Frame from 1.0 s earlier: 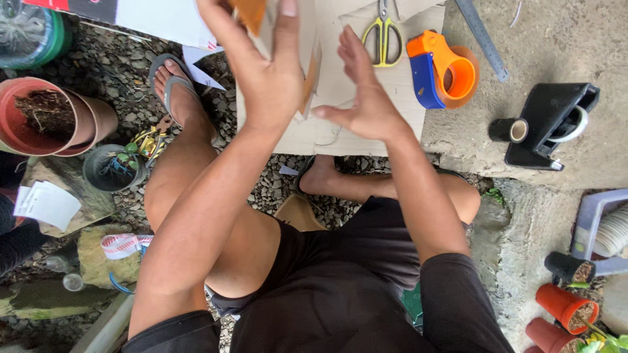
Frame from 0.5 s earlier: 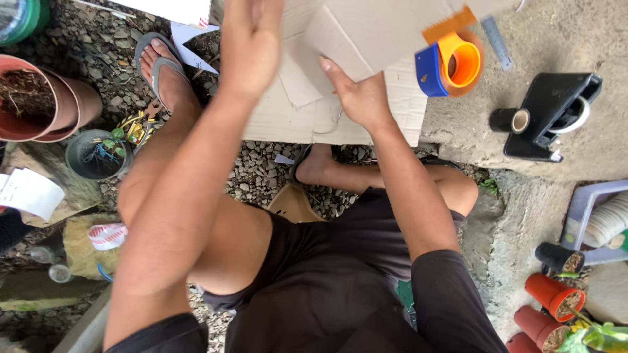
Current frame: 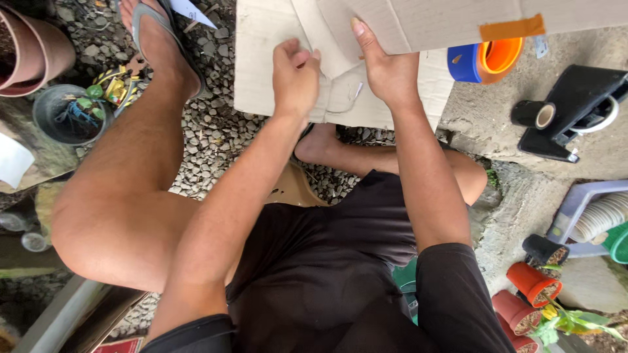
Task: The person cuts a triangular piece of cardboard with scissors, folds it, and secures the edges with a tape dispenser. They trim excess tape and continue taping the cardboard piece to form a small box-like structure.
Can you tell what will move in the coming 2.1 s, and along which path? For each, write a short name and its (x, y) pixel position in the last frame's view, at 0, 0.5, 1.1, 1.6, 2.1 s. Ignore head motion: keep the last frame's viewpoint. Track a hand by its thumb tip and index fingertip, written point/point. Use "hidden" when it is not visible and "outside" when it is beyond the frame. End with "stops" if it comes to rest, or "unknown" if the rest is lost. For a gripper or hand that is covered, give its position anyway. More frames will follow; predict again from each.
cardboard piece with orange tape: (451, 22) (456, 36) (453, 35) (460, 22) (455, 16)
left hand: (323, 29)/(296, 11) (340, 56)/outside (349, 49)/outside (351, 41)/outside (352, 48)/outside
right hand: (353, 17)/(359, 8) (339, 31)/(345, 24) (328, 24)/(333, 17) outside outside

